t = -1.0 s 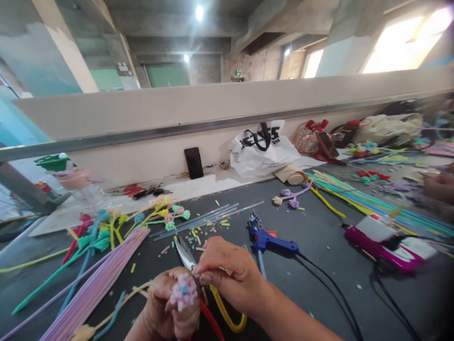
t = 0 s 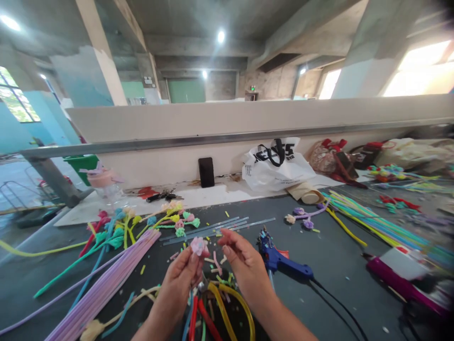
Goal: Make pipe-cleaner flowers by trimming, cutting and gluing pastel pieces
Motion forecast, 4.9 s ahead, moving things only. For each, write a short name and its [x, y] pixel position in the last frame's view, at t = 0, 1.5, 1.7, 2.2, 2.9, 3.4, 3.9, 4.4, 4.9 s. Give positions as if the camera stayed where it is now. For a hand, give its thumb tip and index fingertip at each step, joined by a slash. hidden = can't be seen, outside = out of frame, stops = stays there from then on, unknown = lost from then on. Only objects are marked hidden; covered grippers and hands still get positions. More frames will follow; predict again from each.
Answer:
lilac pipe-cleaner flower with blue stem: [199, 246] [207, 262] [209, 263] [197, 251] [208, 251] [216, 244] [213, 249] [208, 256] [208, 255]
left hand: [200, 257]/[202, 256] [207, 265]/[211, 267] [208, 266]/[211, 275] [202, 261]/[206, 269] [208, 260]/[211, 265] [216, 269]/[220, 286] [199, 261]/[201, 260] [199, 261]/[203, 261] [200, 258]/[200, 260]
right hand: [223, 248]/[219, 235] [222, 263]/[217, 267] [224, 263]/[219, 266] [227, 259]/[224, 252] [209, 260]/[201, 256] [215, 252]/[210, 254] [212, 254]/[213, 265] [207, 260]/[213, 276] [205, 260]/[209, 279]

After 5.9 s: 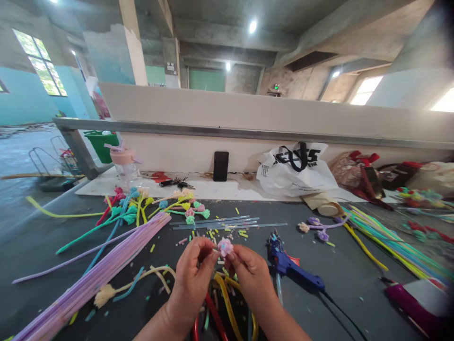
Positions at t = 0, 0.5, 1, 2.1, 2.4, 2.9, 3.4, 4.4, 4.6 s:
lilac pipe-cleaner flower with blue stem: [225, 247] [225, 249] [225, 249] [220, 249] [220, 247] [220, 250] [240, 253] [225, 251] [226, 252]
left hand: [215, 254]/[218, 254] [219, 257]/[219, 264] [219, 257]/[219, 266] [213, 256]/[218, 255] [215, 256]/[217, 257] [217, 254]/[216, 261] [211, 268]/[218, 254] [212, 262]/[218, 261] [213, 261]/[218, 262]
right hand: [228, 252]/[226, 267] [233, 255]/[224, 257] [232, 255]/[225, 259] [224, 262]/[220, 260] [228, 256]/[222, 259] [228, 258]/[221, 264] [240, 257]/[235, 262] [229, 257]/[226, 262] [229, 258]/[227, 264]

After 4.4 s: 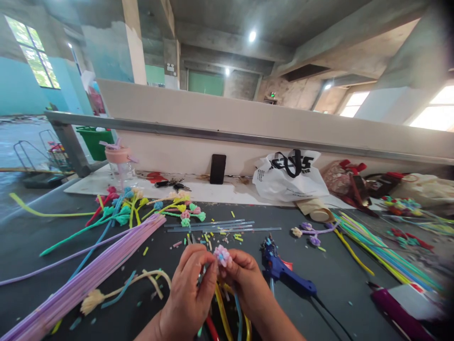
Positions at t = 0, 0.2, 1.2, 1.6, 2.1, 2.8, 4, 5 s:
left hand: [208, 267]/[214, 266] [210, 266]/[215, 267] [213, 263]/[217, 262] [215, 263]/[217, 265] [213, 255]/[210, 264] [217, 261]/[217, 272] [216, 265]/[216, 273] [215, 265]/[220, 265]
right hand: [225, 261]/[222, 267] [226, 262]/[223, 268] [224, 258]/[223, 267] [223, 257]/[224, 269] [222, 259]/[221, 269] [224, 262]/[224, 271] [230, 270]/[225, 273] [224, 261]/[221, 262]

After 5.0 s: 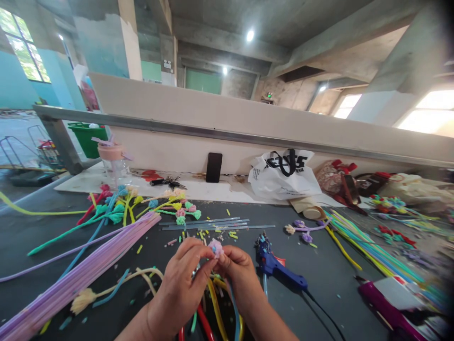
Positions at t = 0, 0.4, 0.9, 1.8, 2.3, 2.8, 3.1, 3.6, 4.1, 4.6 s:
left hand: [209, 261]/[214, 261] [207, 260]/[212, 261] [208, 260]/[213, 258] [212, 265]/[216, 268] [212, 267]/[221, 272] [201, 262]/[205, 260] [206, 263]/[211, 262] [207, 260]/[213, 260] [209, 261]/[214, 260] [209, 261]/[212, 264]

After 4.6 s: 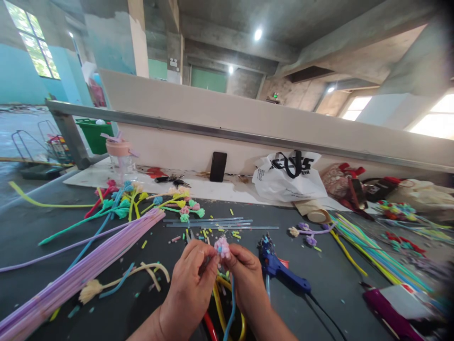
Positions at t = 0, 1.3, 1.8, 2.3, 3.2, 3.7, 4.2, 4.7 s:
lilac pipe-cleaner flower with blue stem: [222, 248] [233, 270] [232, 278] [229, 271] [232, 265] [228, 263] [229, 267] [219, 251]
left hand: [213, 259]/[217, 262] [214, 269]/[221, 273] [216, 271]/[224, 272] [215, 267]/[224, 269] [219, 270]/[224, 274] [215, 270]/[221, 276] [219, 261]/[222, 272] [226, 261]/[231, 257]
right hand: [223, 254]/[221, 256] [233, 273]/[226, 287] [234, 277]/[226, 293] [231, 275]/[225, 274] [235, 270]/[230, 269] [232, 269]/[227, 268] [233, 271]/[228, 271] [226, 258]/[223, 271]

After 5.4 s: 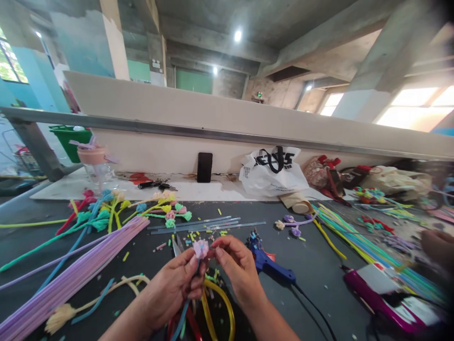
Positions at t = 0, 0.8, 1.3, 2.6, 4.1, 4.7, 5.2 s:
lilac pipe-cleaner flower with blue stem: [201, 249] [199, 267] [198, 266] [198, 259] [225, 234] [222, 235] [215, 241]
left hand: [199, 258]/[207, 260] [200, 273]/[203, 276] [200, 272]/[205, 268] [185, 262]/[197, 253] [198, 259]/[204, 271] [197, 265]/[201, 271] [199, 266]/[202, 272]
right hand: [216, 250]/[213, 250] [212, 264]/[208, 270] [205, 264]/[205, 275] [204, 261]/[206, 272] [226, 247]/[222, 250] [225, 249]/[219, 249] [216, 251]/[218, 253]

